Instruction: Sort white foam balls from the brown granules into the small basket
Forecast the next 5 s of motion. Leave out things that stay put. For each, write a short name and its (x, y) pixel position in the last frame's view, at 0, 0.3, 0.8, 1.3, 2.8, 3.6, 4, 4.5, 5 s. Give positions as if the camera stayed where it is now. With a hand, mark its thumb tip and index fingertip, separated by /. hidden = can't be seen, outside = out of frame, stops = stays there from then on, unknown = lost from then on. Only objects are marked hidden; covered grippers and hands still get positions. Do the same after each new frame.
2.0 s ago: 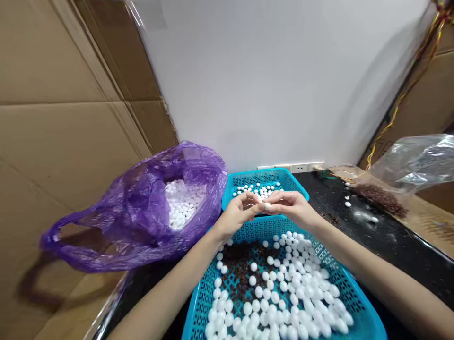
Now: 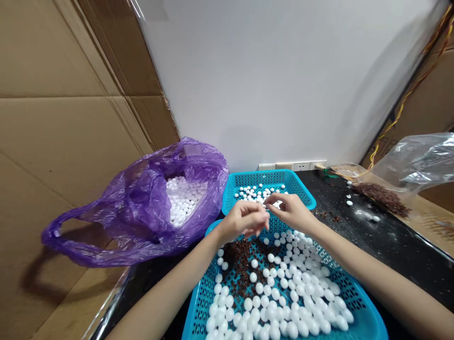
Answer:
white foam ball: (277, 260) (277, 260) (277, 260) (277, 260) (273, 254) (273, 201) (277, 188) stops
left hand: (269, 216)/(267, 230) (264, 260)/(266, 262) (259, 273)/(261, 272) (265, 280)/(269, 281) (275, 236)/(282, 228) (263, 200)/(263, 202) (282, 264)/(283, 263) (286, 325)/(300, 316) (282, 332)/(303, 320)
right hand: (268, 206)/(265, 208) (266, 207)/(263, 209) (265, 212)/(261, 214) (276, 252)/(277, 259) (279, 261)/(273, 258) (276, 204)/(273, 199) (280, 189)/(277, 187) stops

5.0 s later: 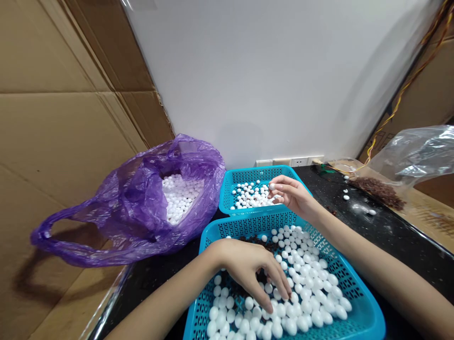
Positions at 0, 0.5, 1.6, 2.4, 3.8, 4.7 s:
left hand: (278, 326)/(299, 314) (265, 261)/(264, 263) (256, 277)/(263, 274) (258, 281)/(265, 278) (277, 253)/(280, 255) (261, 194)/(262, 190)

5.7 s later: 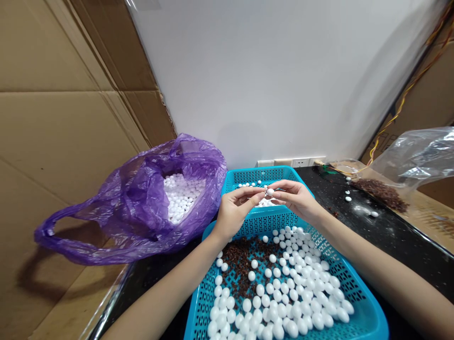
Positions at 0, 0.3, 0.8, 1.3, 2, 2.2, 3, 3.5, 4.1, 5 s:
left hand: (263, 196)/(265, 191) (263, 196)/(265, 191) (263, 197)/(265, 192) (263, 195)/(265, 190) (263, 195)/(264, 193) (263, 196)/(264, 193) (258, 190)/(258, 187) (256, 195)/(261, 195) (268, 195)/(259, 200) (268, 197)/(258, 203)

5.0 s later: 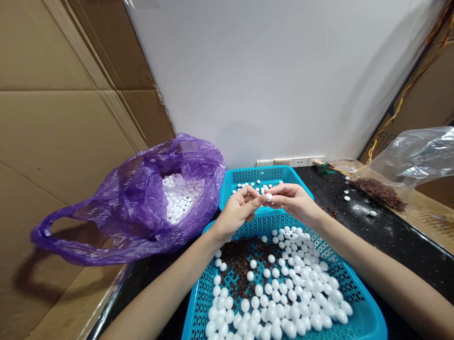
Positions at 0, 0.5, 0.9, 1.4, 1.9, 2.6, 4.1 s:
left hand: (267, 197)/(256, 203) (269, 199)/(256, 205) (264, 194)/(257, 203) (254, 187)/(254, 194) (236, 183)/(252, 184) (241, 179)/(272, 189) (264, 197)/(262, 197)
right hand: (271, 200)/(269, 194) (272, 201)/(270, 195) (270, 199)/(267, 194) (273, 190)/(269, 187) (263, 201)/(262, 197) (259, 214)/(253, 210) (267, 202)/(264, 194)

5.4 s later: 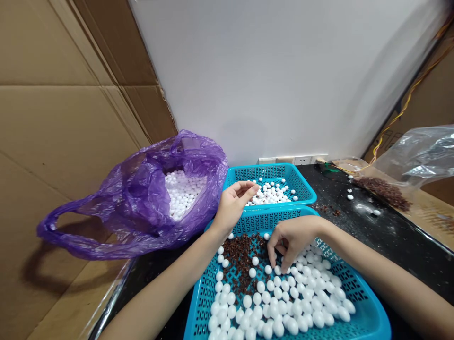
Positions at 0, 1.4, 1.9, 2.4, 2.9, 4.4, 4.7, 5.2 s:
white foam ball: (278, 270) (276, 194) (273, 195) (273, 196) (273, 197) (272, 197) (273, 194) (272, 192)
left hand: (260, 188)/(258, 187) (268, 196)/(267, 199) (267, 198)/(268, 199) (268, 198)/(270, 199) (269, 198)/(270, 200) (270, 198)/(270, 192) stops
right hand: (285, 275)/(274, 273) (276, 202)/(279, 190) (275, 200)/(273, 193) (275, 201)/(276, 195) (274, 201)/(275, 196) (272, 200)/(273, 196) (273, 198)/(272, 193) (274, 195)/(272, 189)

